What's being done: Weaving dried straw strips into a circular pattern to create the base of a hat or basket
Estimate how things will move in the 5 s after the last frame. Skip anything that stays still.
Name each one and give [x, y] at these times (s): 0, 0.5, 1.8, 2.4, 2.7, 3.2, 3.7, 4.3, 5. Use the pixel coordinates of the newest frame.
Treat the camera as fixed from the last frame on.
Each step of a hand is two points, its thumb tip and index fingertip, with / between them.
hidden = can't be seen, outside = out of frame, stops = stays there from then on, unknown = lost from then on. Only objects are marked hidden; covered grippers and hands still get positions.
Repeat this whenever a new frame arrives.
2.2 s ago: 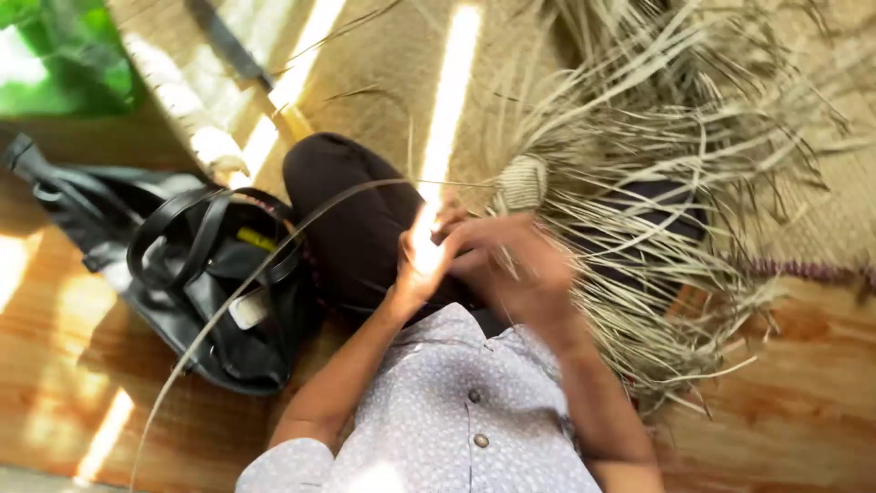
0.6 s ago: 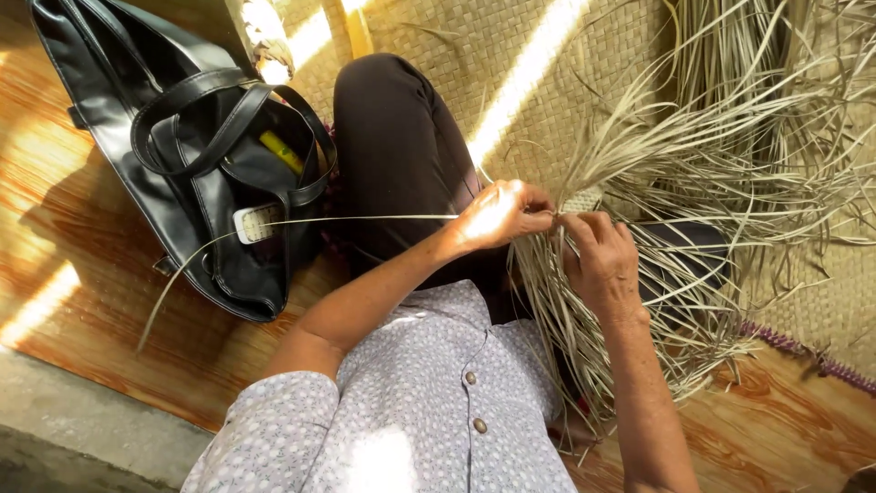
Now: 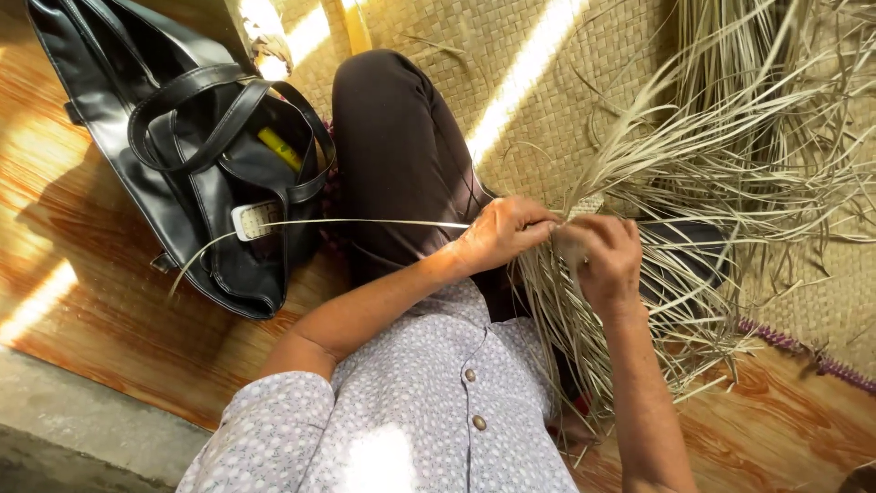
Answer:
woven straw basket with loose strands: [575, 219] [567, 220] [583, 224] [584, 211] [588, 206] [601, 213] [608, 232] [579, 237] [615, 231]
left hand: [550, 226]/[556, 221] [559, 228]/[549, 229] [565, 236]/[564, 231] [576, 232]/[571, 232] [577, 225]/[573, 225] [589, 226]/[589, 226] [577, 227]/[608, 216] [552, 233]/[548, 226] [555, 229]/[555, 233]
right hand: [566, 234]/[559, 231] [572, 224]/[560, 215] [582, 233]/[580, 234] [624, 233]/[627, 231] [614, 220]/[606, 226] [701, 466]/[675, 456] [455, 430]/[429, 396] [565, 240]/[562, 229] [560, 249]/[559, 243]

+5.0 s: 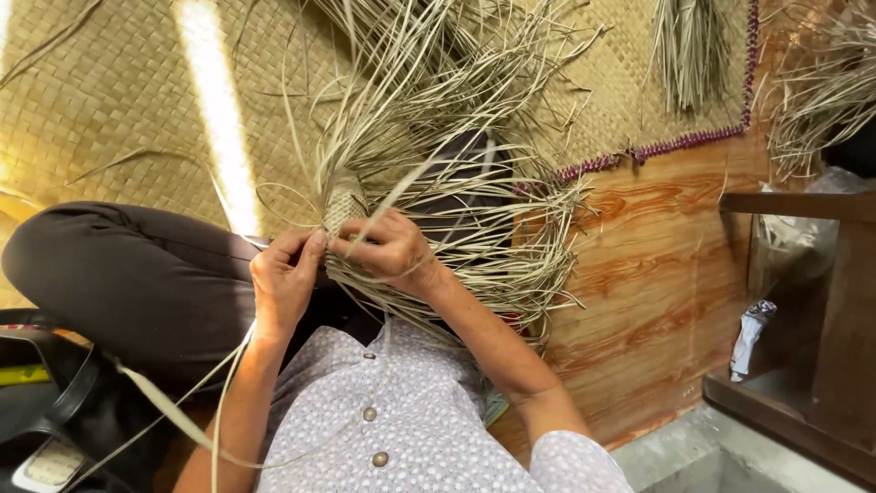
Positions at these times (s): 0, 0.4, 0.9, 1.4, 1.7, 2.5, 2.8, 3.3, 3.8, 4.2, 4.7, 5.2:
woven straw basket with loose strands: [342, 219] [339, 221] [343, 205] [341, 208] [335, 201] [359, 215] [342, 214] [318, 203] [290, 218] [249, 228] [244, 221] [282, 250]
left hand: [321, 238]/[326, 239] [334, 239]/[325, 245] [323, 227]/[321, 230] [323, 222]/[319, 220] [319, 225]/[311, 227] [344, 228]/[328, 225] [326, 219]/[309, 219] [281, 219]/[264, 199] [260, 229]/[257, 215] [231, 233]/[215, 226] [206, 235]/[202, 244] outside
right hand: [339, 252]/[334, 247] [328, 231]/[319, 231] [342, 241]/[341, 235] [461, 298]/[453, 331] [316, 241]/[314, 225] [370, 249]/[366, 243] [699, 148]/[699, 144] [274, 364]/[256, 197] [324, 237]/[302, 229] [261, 240]/[226, 234] [230, 226]/[218, 214] [270, 240]/[265, 239]

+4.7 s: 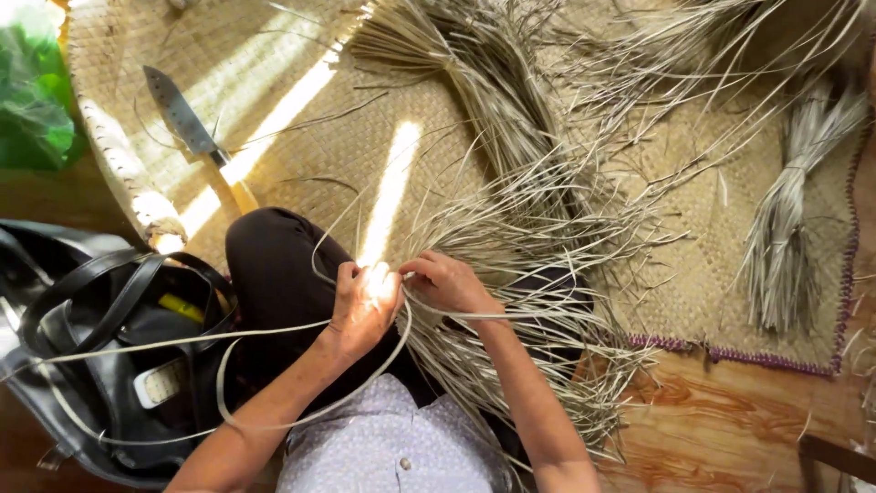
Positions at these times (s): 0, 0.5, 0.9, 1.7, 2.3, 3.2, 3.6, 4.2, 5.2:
woven straw basket with loose strands: [424, 288] [440, 319] [446, 313] [442, 299] [443, 310] [441, 304] stops
left hand: [403, 284]/[396, 288] [253, 239]/[253, 250] outside [423, 298]/[419, 289] [419, 324]/[423, 325] [432, 308]/[428, 302] [427, 313]/[423, 303] [427, 318]/[423, 308] [421, 305]/[422, 309]
right hand: [410, 287]/[408, 275] [436, 308]/[436, 306] [439, 300]/[437, 301] [445, 312]/[445, 308] [437, 314]/[435, 313] [423, 292]/[417, 287] [442, 294]/[442, 289] [426, 375]/[421, 336] [422, 357]/[424, 315]

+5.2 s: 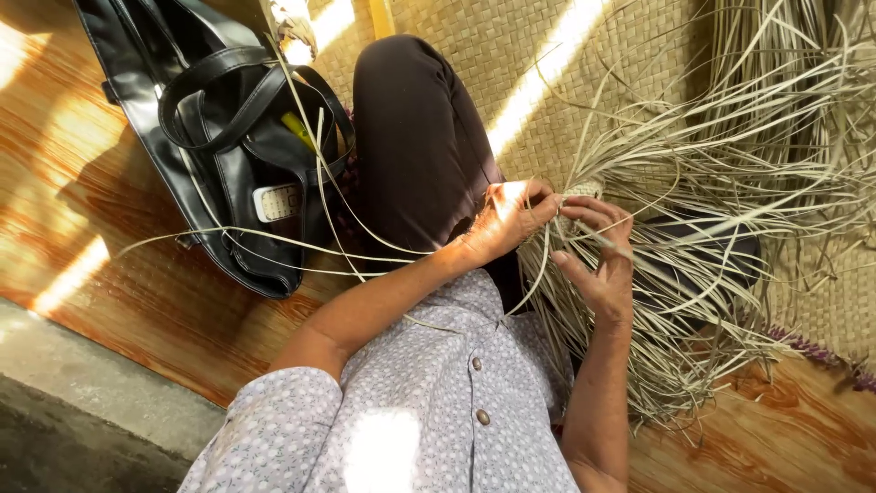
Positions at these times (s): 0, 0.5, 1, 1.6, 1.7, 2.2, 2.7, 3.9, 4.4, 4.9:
left hand: [557, 200]/[555, 206] [563, 207]/[562, 205] [556, 202]/[554, 199] [557, 212]/[563, 205] [553, 210]/[563, 203] [546, 217]/[546, 216] [554, 210]/[535, 199] [558, 213]/[566, 204] [558, 193]/[555, 188] [556, 209]/[550, 206]
right hand: [544, 253]/[561, 211] [573, 211]/[577, 207] [557, 224]/[562, 228] [569, 214]/[575, 193] [566, 212]/[571, 194] [542, 234]/[553, 223] [550, 233]/[556, 230] [570, 214]/[578, 211] [546, 228]/[568, 219] [548, 231]/[568, 222]

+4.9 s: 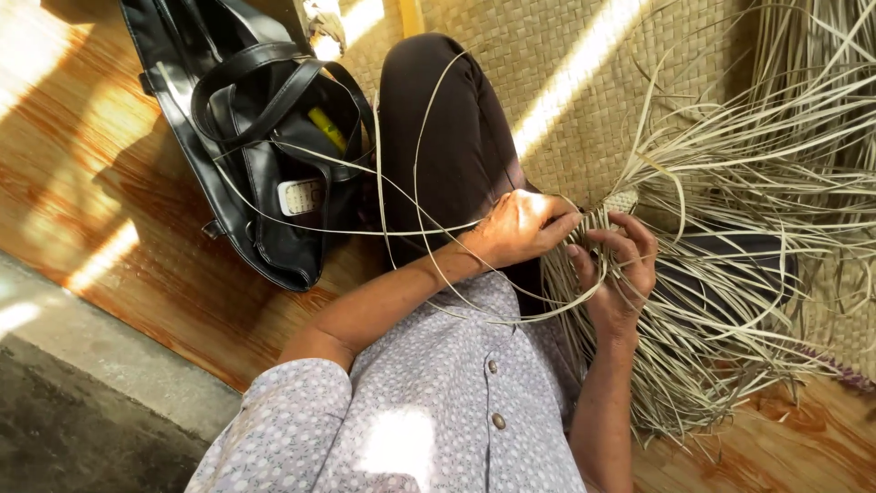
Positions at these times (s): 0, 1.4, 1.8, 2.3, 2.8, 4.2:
woven straw basket with loose strands: [610, 216] [660, 193] [703, 255] hidden hidden [656, 86]
left hand: [576, 221]/[570, 218] [680, 215]/[666, 219] [727, 335]/[743, 308] [644, 179]/[648, 184] [696, 328]/[700, 312] [566, 50]/[570, 40]

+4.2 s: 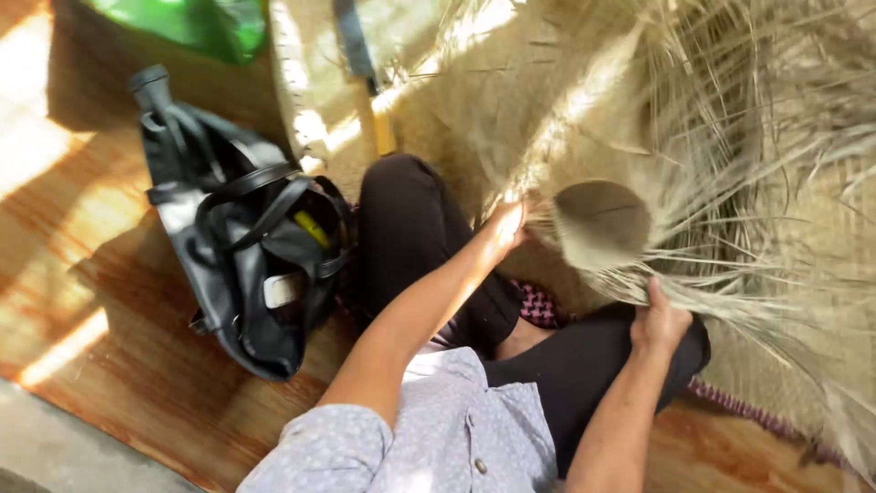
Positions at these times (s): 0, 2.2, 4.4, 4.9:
woven straw basket with loose strands: [600, 226] [592, 243] [590, 262] [590, 262]
green tote bag: [185, 25] [185, 25] [185, 25] outside
small clear glass jar: hidden hidden [582, 288] [593, 241]
left hand: [538, 194]/[540, 187] outside unknown
right hand: [664, 282]/[684, 273] [547, 241]/[577, 222] [593, 271]/[576, 272] [581, 235]/[588, 232]

